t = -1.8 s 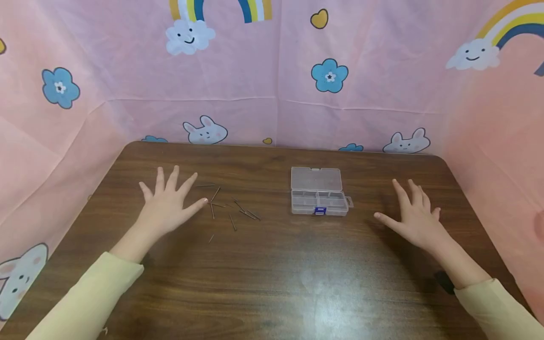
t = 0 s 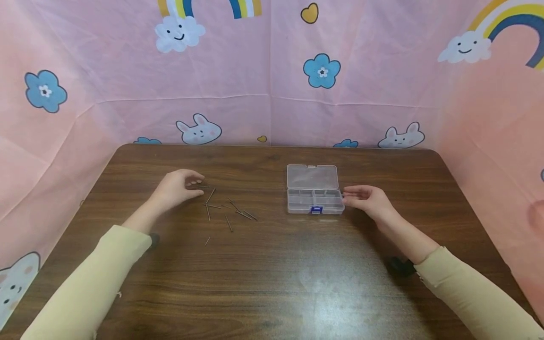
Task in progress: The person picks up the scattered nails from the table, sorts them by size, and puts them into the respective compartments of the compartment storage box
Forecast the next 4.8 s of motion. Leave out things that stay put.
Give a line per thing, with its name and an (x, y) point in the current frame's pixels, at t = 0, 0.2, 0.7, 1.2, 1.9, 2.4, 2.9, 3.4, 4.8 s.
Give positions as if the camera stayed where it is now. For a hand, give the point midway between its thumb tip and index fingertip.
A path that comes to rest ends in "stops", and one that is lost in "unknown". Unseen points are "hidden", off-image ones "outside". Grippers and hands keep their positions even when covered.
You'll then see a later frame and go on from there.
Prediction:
thin metal nail: (205, 184) (205, 184) (206, 186) (207, 187) (220, 186) (251, 185) (280, 182) (300, 188) (300, 200)
left hand: (195, 185) (196, 186) (196, 187) (194, 187) (208, 185) (239, 184) (268, 181) (288, 187) (277, 183)

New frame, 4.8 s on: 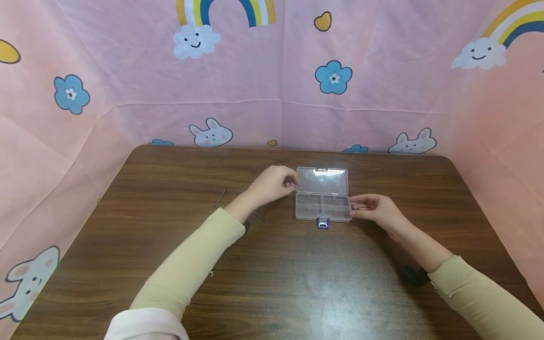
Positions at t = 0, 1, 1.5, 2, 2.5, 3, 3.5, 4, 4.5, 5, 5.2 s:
long metal nail: (221, 197) (221, 197) (221, 197) (221, 198) (221, 195) (222, 194) (233, 190) (252, 190) (279, 192) (301, 192) (307, 194)
left hand: (287, 186) (228, 176) (213, 186) (213, 193) (214, 194) (214, 192) (225, 190) (243, 189) (270, 191) (291, 192) (297, 192)

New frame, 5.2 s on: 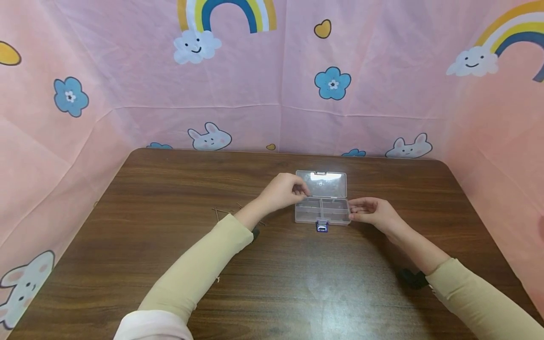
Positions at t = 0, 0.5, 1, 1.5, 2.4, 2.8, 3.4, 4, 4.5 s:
left hand: (296, 196) (298, 199) (299, 198) (285, 189) (244, 186) (227, 190) (211, 199) (209, 209) (209, 211)

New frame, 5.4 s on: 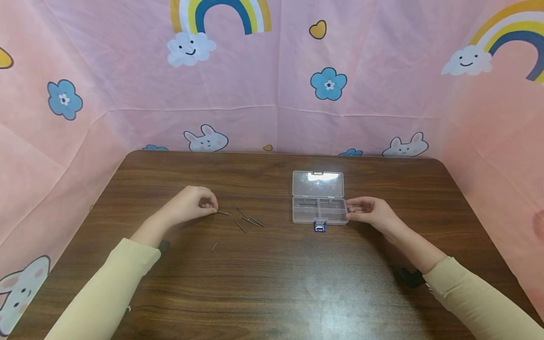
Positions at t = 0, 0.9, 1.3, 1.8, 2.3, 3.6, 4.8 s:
silver metal nail: (221, 212) (226, 199) (236, 193) (260, 195) (284, 195) (308, 199) (306, 202)
left hand: (207, 210) (208, 199) (218, 195) (241, 196) (265, 195) (293, 198) (284, 192)

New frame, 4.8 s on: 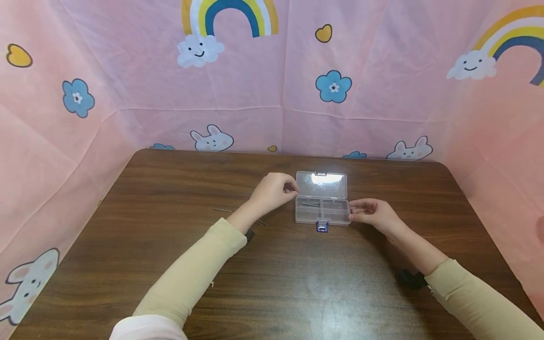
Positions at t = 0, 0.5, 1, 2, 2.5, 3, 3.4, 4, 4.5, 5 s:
slim metal nail: (224, 210) (224, 210) (224, 210) (224, 210) (225, 211) (226, 209) (230, 206) (241, 201) (258, 197) (280, 193)
left hand: (288, 193) (260, 189) (242, 193) (216, 205) (211, 208) (211, 209) (214, 206) (228, 200) (244, 196) (266, 192)

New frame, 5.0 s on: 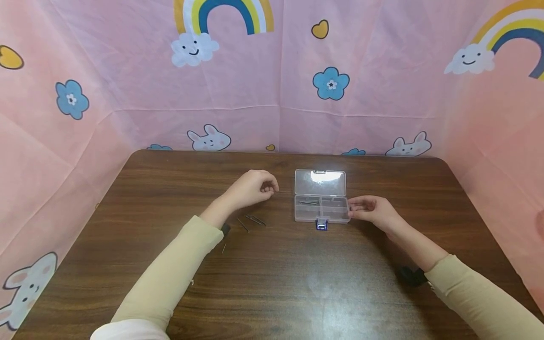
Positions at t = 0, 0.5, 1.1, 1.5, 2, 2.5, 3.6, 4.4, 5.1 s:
slim metal nail: (279, 192) (296, 193) (310, 199) stops
left hand: (265, 191) (284, 191) (298, 197) (300, 199) (289, 193) (275, 194) (253, 212) (251, 217) (250, 217)

